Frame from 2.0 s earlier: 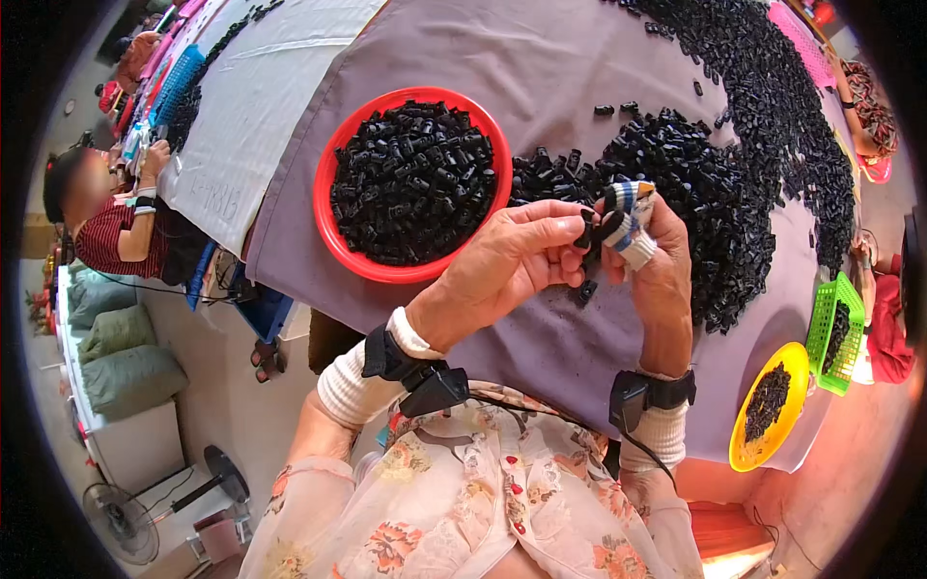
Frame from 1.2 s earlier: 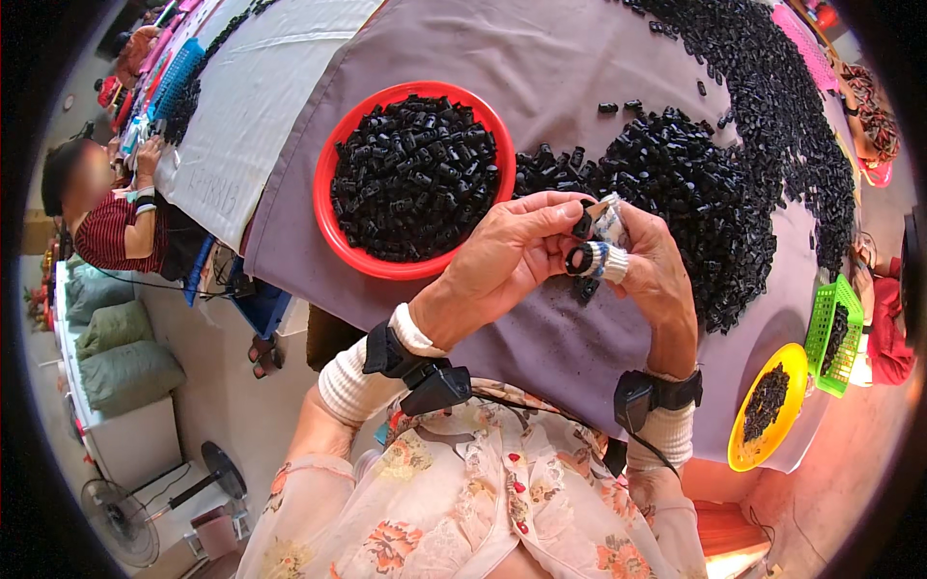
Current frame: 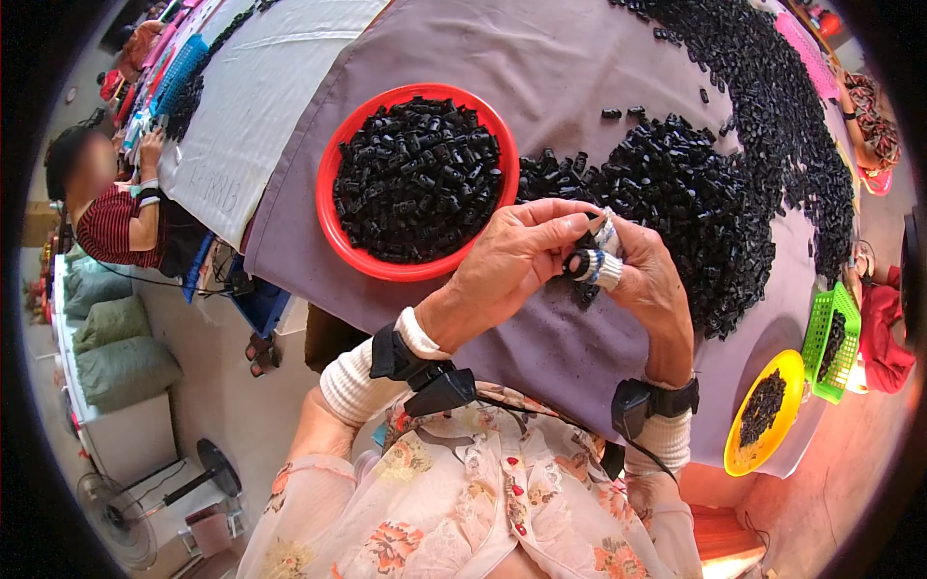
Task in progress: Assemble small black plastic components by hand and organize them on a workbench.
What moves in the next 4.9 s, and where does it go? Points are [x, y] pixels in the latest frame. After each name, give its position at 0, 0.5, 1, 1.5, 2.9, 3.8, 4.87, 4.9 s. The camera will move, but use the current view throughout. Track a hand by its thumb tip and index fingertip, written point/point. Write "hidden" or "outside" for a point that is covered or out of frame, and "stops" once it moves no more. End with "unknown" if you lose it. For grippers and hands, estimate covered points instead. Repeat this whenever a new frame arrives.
small trimming blade: [598, 224] [605, 217] [605, 210] [598, 217] [612, 215] [599, 215] [658, 207] [658, 207]
small black plastic component: [588, 234] [590, 228] [592, 223] [586, 228] [580, 222] [577, 219] hidden hidden
left hand: [573, 216]/[596, 209] [572, 207]/[596, 201] [575, 205]/[595, 197] [573, 207]/[595, 201] [565, 210]/[581, 200] [568, 220]/[573, 195] [582, 272]/[577, 258] [595, 285]/[587, 271]
right hand: [570, 263]/[574, 243] [571, 257]/[583, 240] [571, 252]/[582, 231] [566, 255]/[576, 237] [580, 246]/[592, 207] [565, 253]/[582, 210] [631, 235]/[629, 223] [631, 235]/[629, 224]

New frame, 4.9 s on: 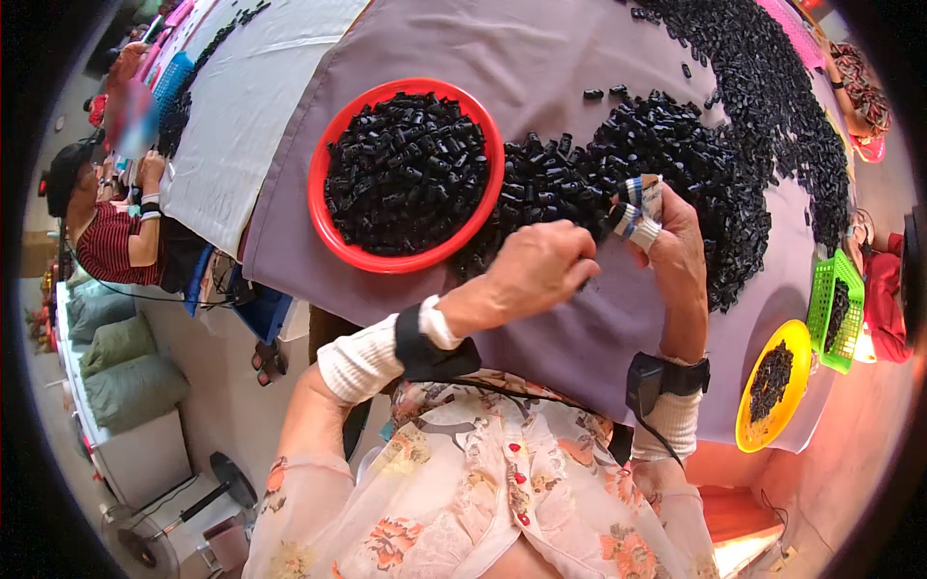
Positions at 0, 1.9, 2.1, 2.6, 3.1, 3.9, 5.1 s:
small trimming blade: [649, 184] [619, 177] [610, 184] [586, 190] [577, 196] [584, 191] [574, 197]
left hand: [591, 266]/[583, 253] [535, 178]/[556, 172] [537, 181]/[558, 175] [542, 188]/[564, 177] [541, 187]/[567, 178] [541, 181]/[569, 170] [545, 188]/[569, 178]
right hand: [623, 213]/[621, 203] [581, 216]/[586, 195] [572, 221]/[581, 199] [554, 240]/[566, 212] [552, 241]/[567, 221] [554, 227]/[561, 218] [553, 236]/[554, 218]

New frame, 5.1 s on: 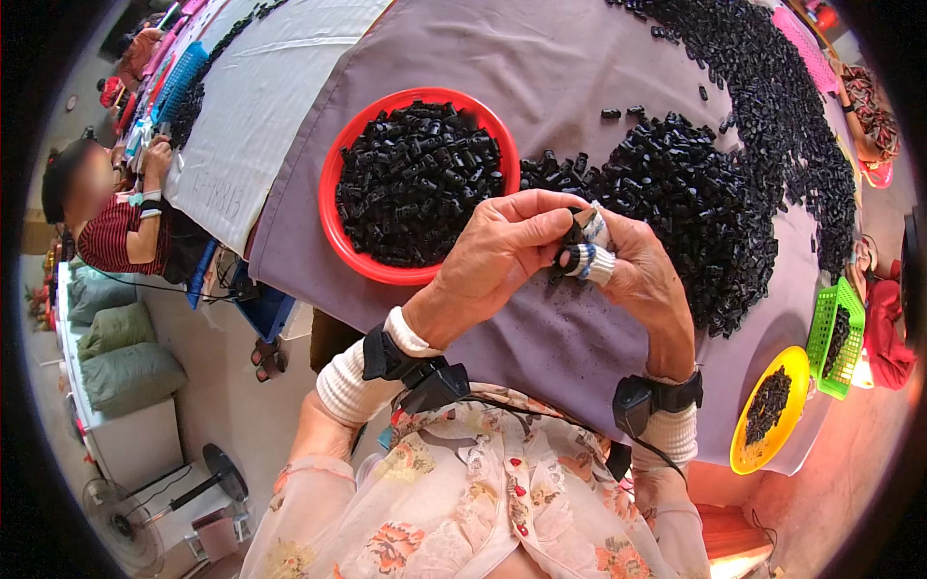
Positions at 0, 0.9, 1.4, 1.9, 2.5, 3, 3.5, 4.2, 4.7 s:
small trimming blade: [585, 219] [603, 199] [607, 200] [605, 202] [589, 210] [583, 212] [584, 215] [599, 198] [611, 189]
small black plastic component: [572, 230] [586, 222] [575, 221] [568, 223] [565, 223] [568, 227] [570, 232] [575, 216] [520, 187]
left hand: [557, 210]/[581, 200] [556, 207]/[571, 195] [554, 219]/[572, 200] [553, 228]/[575, 204] [542, 203]/[566, 198] [548, 205]/[565, 199] [553, 211]/[570, 206] [549, 206]/[567, 198] [500, 186]/[525, 172]
right hand: [563, 257]/[564, 238] [566, 249]/[576, 210] [565, 250]/[580, 217] [563, 247]/[587, 221] [559, 256]/[571, 232] [559, 257]/[573, 242] [556, 257]/[571, 243] [561, 243]/[571, 220] [575, 227]/[585, 214]

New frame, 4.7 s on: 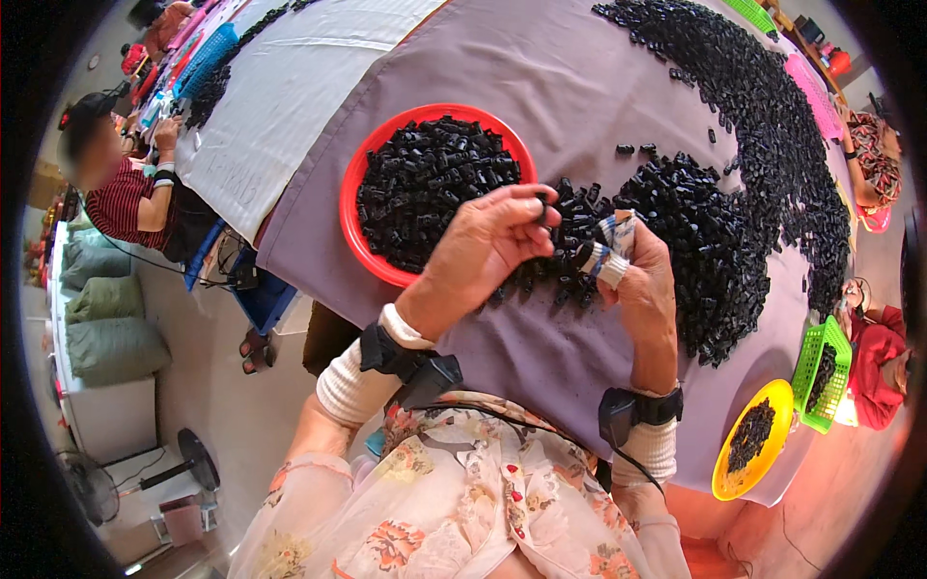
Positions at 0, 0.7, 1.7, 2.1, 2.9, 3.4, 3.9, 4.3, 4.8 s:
small trimming blade: [623, 219] [633, 233] [659, 242] [648, 234] [637, 238] [633, 234] [611, 233] [607, 236] [601, 240]
small black plastic component: [542, 208] [468, 173] hidden hidden hidden hidden hidden hidden hidden
left hand: [525, 206]/[547, 195] [454, 171]/[471, 158] [581, 254]/[586, 242] [595, 260]/[597, 247] [584, 234]/[597, 225] [583, 226]/[599, 214] [582, 231]/[602, 220] stops
right hand: [588, 251]/[598, 240] [602, 261]/[609, 253] [633, 268]/[637, 259] [620, 258]/[622, 245] [592, 265]/[606, 248] [596, 262]/[603, 247] [582, 281]/[591, 257] [579, 278]/[595, 263] [581, 273]/[593, 264]

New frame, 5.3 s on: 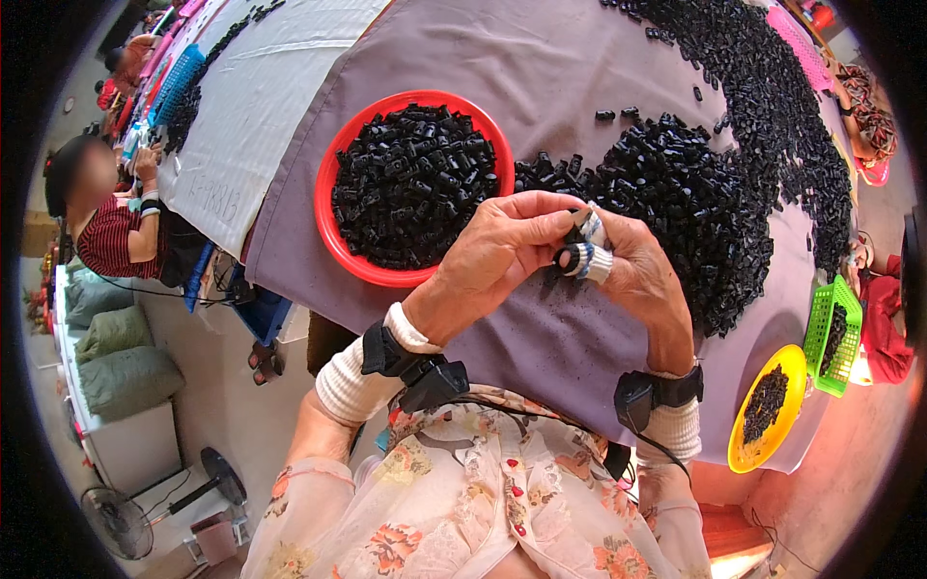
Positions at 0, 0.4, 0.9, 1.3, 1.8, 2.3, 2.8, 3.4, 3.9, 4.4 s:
small trimming blade: [582, 217] [591, 212] [586, 214] [581, 220] [593, 211] [597, 203] [595, 201] [612, 210] [614, 208] [646, 209]
small black plastic component: [572, 232] [573, 222] [572, 228] [569, 233] [572, 220] [572, 222] [548, 215] [449, 174] hidden hidden
left hand: [558, 211]/[579, 202] [552, 209]/[575, 197] [555, 210]/[577, 199] [555, 215]/[575, 203] [553, 209]/[574, 197] [559, 217]/[574, 201] [535, 205]/[562, 190] [429, 158]/[459, 150] [414, 152]/[417, 135] [564, 238]/[563, 223]
right hand: [559, 256]/[567, 243] [561, 252]/[570, 239] [559, 258]/[573, 247] [557, 259]/[572, 248] [565, 250]/[567, 237] [565, 250]/[565, 223] [564, 242]/[569, 216] [584, 239]/[592, 242] [594, 247]/[588, 225] [619, 234]/[625, 235]

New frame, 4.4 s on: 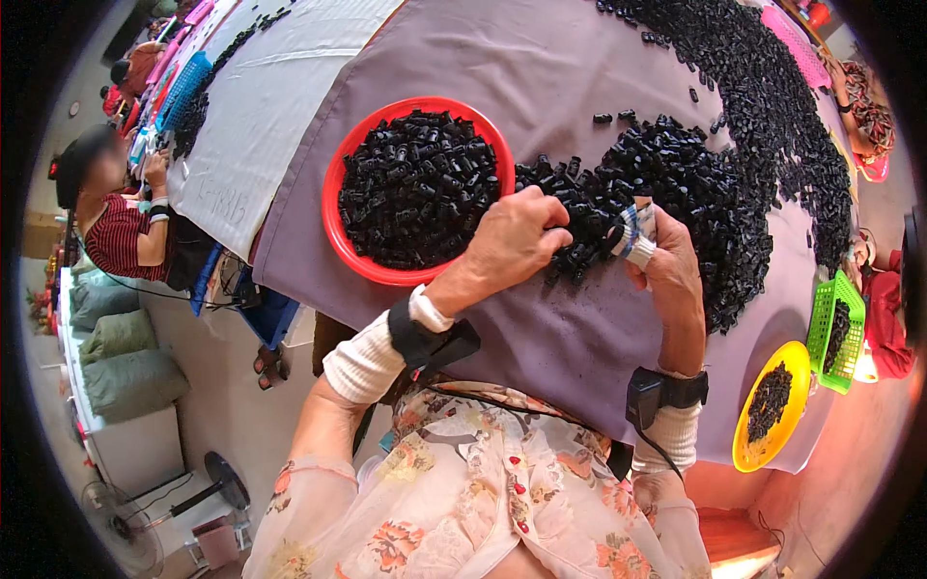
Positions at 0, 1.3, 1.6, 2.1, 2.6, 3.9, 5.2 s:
small trimming blade: [642, 206] [611, 191] [604, 186] [597, 192] [597, 188] [575, 208] [578, 205]
left hand: [563, 236]/[562, 223] [547, 201]/[565, 185] [535, 192]/[560, 176] [546, 206]/[563, 185] [535, 197]/[556, 182] [545, 205]/[565, 194] [547, 206]/[570, 194]
right hand: [616, 230]/[622, 231] [570, 234]/[578, 213] [558, 235]/[571, 206] [557, 241]/[571, 211] [556, 233]/[567, 206] [556, 250]/[565, 233] [554, 252]/[562, 238]

